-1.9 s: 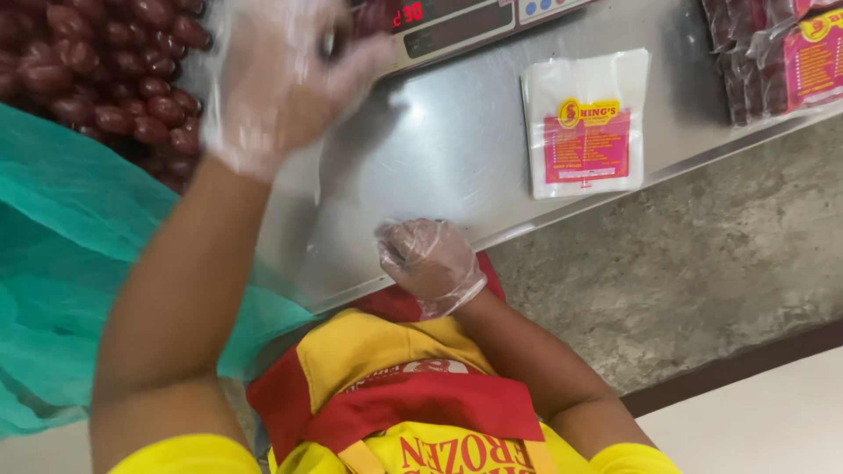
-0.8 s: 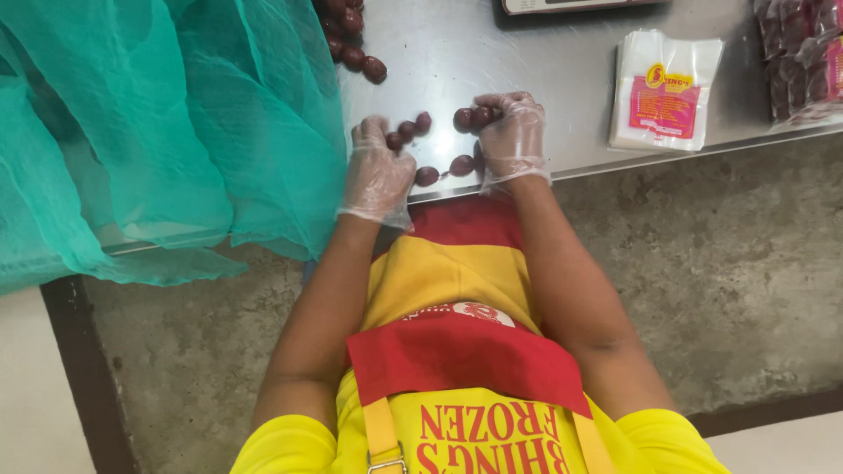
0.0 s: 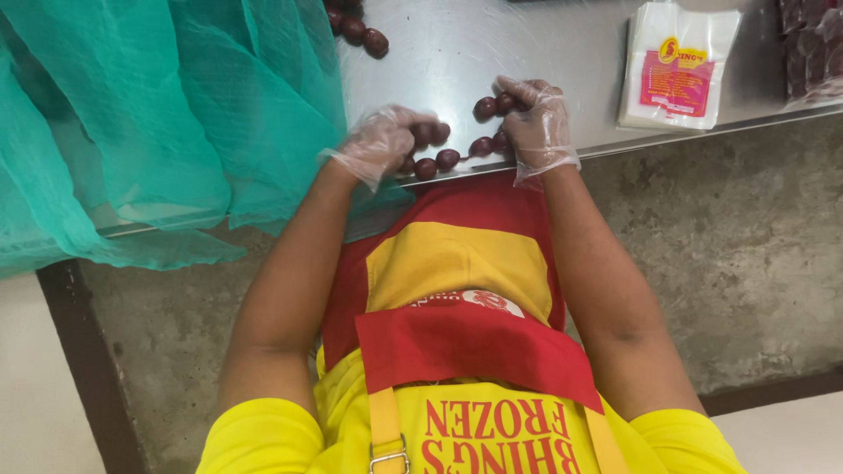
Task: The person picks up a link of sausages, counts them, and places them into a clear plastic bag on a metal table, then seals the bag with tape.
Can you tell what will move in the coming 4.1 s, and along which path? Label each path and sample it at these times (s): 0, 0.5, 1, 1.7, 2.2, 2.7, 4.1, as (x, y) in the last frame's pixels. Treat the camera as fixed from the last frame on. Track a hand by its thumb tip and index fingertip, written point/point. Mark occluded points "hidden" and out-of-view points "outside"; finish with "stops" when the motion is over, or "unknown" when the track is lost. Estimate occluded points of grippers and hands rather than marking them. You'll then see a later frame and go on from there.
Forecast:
short string of red sausages: (461, 145) (464, 137) (457, 126) (453, 130) (443, 130) (446, 127) (467, 128)
clear plastic bag with pink label: (677, 70) (677, 70) (677, 70) (677, 70) (677, 70) (677, 70) (695, 79)
left hand: (414, 146)/(430, 117) (446, 151)/(436, 121) (441, 131)/(422, 76) (424, 111)/(414, 101) (425, 165)/(405, 115) (433, 156)/(417, 122) (496, 129)/(476, 75)
right hand: (508, 115)/(496, 84) (508, 118)/(494, 83) (481, 163)/(489, 137) (460, 164)/(480, 143) (471, 164)/(486, 132) (461, 164)/(475, 131) (722, 63)/(730, 76)

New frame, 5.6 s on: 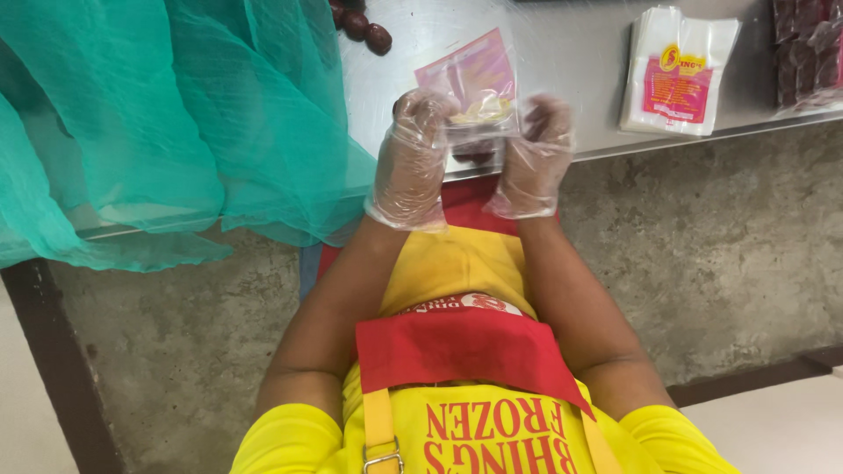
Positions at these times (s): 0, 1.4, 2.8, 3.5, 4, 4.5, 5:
short string of red sausages: (468, 149) (468, 149) (466, 137) (461, 137) (472, 123) (470, 95) (481, 113)
clear plastic bag with pink label: (470, 87) (440, 77) (466, 87) (461, 100) (474, 102) (472, 94) (483, 112)
left hand: (445, 117)/(449, 107) (427, 130)/(410, 87) (454, 123)/(435, 101) (458, 169)/(461, 117) (458, 155)/(471, 115) (442, 125)/(467, 103) (453, 147)/(481, 96)
right hand: (512, 120)/(518, 122) (460, 103)/(471, 97) (462, 119)/(495, 111) (465, 177)/(490, 132) (472, 160)/(496, 148) (492, 126)/(507, 138) (488, 159)/(505, 146)

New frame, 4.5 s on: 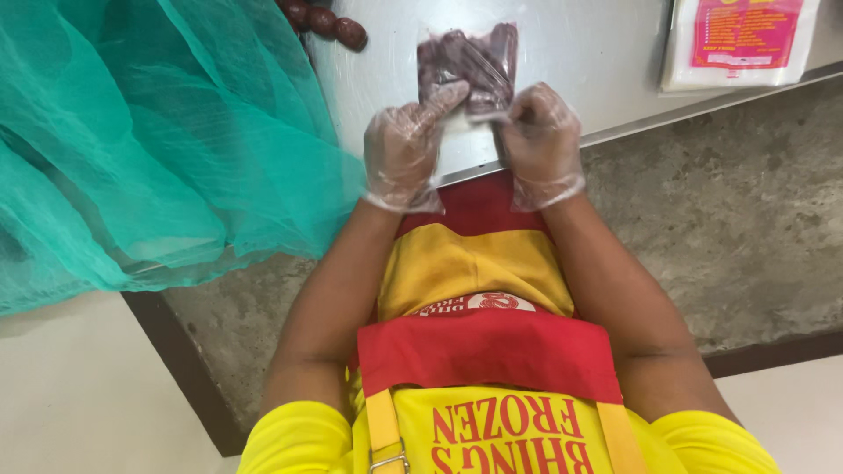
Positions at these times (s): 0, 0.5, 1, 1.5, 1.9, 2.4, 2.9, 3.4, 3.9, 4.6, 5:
short string of red sausages: (466, 75) (481, 94) (482, 84) (477, 86) (478, 85) (481, 83) (482, 79) (474, 86) (440, 114) (441, 124) (453, 157)
clear plastic bag with pink label: (466, 75) (481, 95) (482, 89) (477, 93) (477, 89) (479, 87) (481, 86) (473, 94) (439, 116) (440, 121) (451, 159)
left hand: (438, 115)/(458, 89) (455, 137)/(479, 74) (457, 138)/(481, 107) (447, 134)/(443, 119) (446, 145)/(448, 136) (455, 158)/(464, 140) (476, 121)/(472, 102) (447, 94)/(448, 83) (398, 135)/(395, 68) (428, 124)/(423, 95) (428, 173)/(421, 170)
right hand: (498, 106)/(515, 120) (493, 148)/(511, 132) (488, 120)/(505, 100) (504, 139)/(498, 113) (467, 128)/(477, 115) (454, 123)/(480, 114) (493, 116)/(514, 118) (527, 110)/(520, 100) (478, 78)/(483, 76) (437, 111)/(441, 86) (461, 161)/(476, 156)

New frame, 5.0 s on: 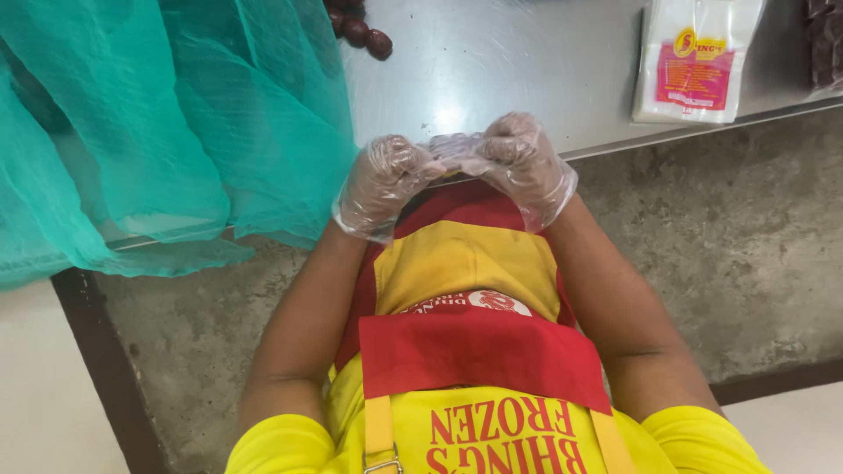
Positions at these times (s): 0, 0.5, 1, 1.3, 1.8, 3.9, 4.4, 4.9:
short string of red sausages: (454, 158) (447, 158) (461, 144) (459, 146) (447, 115) hidden hidden hidden
clear plastic bag with pink label: (454, 158) (447, 158) (461, 144) (459, 146) (447, 115) hidden hidden hidden
left hand: (434, 169)/(428, 165) (418, 132)/(406, 136) (444, 157)/(457, 130) (443, 159)/(446, 121) (450, 137)/(423, 94) unknown
right hand: (462, 160)/(476, 157) (460, 136)/(457, 130) (487, 107)/(496, 79) (465, 159)/(460, 121) (483, 114)/(488, 77) (710, 59)/(719, 64) (716, 66)/(721, 71) (718, 79)/(725, 84)

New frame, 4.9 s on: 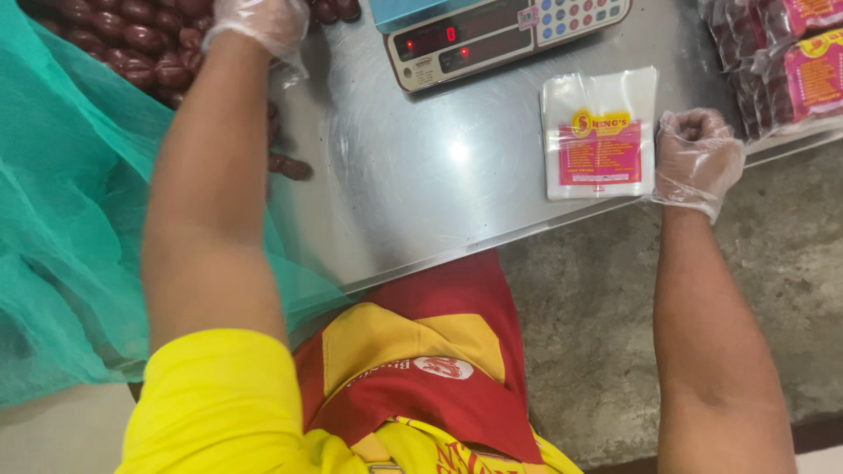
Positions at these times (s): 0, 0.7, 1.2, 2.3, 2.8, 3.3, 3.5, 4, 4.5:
short string of red sausages: hidden (255, 243) (165, 354) hidden hidden hidden hidden (243, 218) (306, 329)
long chain of red sausages: hidden (336, 56) (387, 56) stops
right hand: (668, 124)/(677, 128) (691, 98)/(705, 98) (363, 241)/(349, 226) unknown

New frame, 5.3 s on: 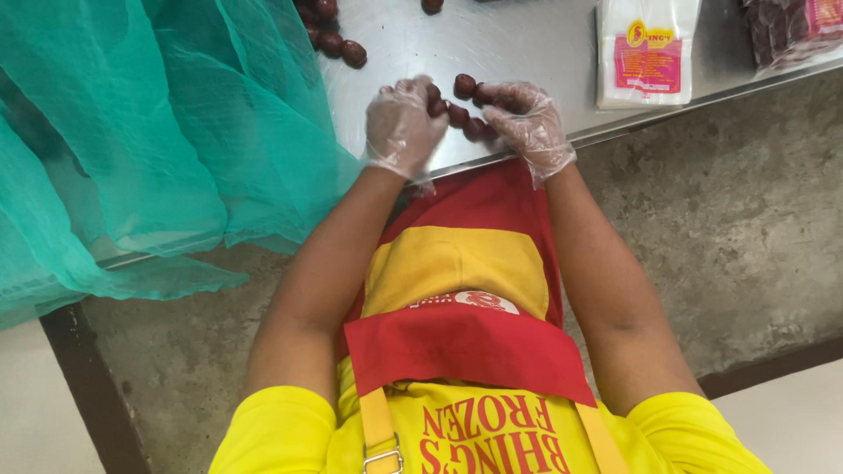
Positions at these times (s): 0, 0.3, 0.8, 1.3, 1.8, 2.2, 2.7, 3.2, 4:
short string of red sausages: (461, 113) (451, 104) (438, 97) (451, 92) stops
clear plastic bag with pink label: (648, 50) (648, 50) (648, 50) (648, 42) (675, 33) (547, 126) (426, 72) (455, 88) (453, 151)
left hand: (442, 118)/(429, 95) (430, 92)/(420, 66) (431, 162)/(424, 126) (418, 160)/(421, 128) (427, 146)/(413, 108) (528, 123)/(527, 93) (409, 96)/(409, 87) (408, 122)/(400, 67) (423, 154)/(428, 135)
right hand: (484, 115)/(484, 89) (462, 143)/(475, 119) (443, 151)/(464, 129) (621, 68)/(644, 66) outside/(714, 25) (543, 57)/(566, 61) (441, 130)/(437, 131) (435, 139)/(428, 136) (471, 150)/(465, 145)

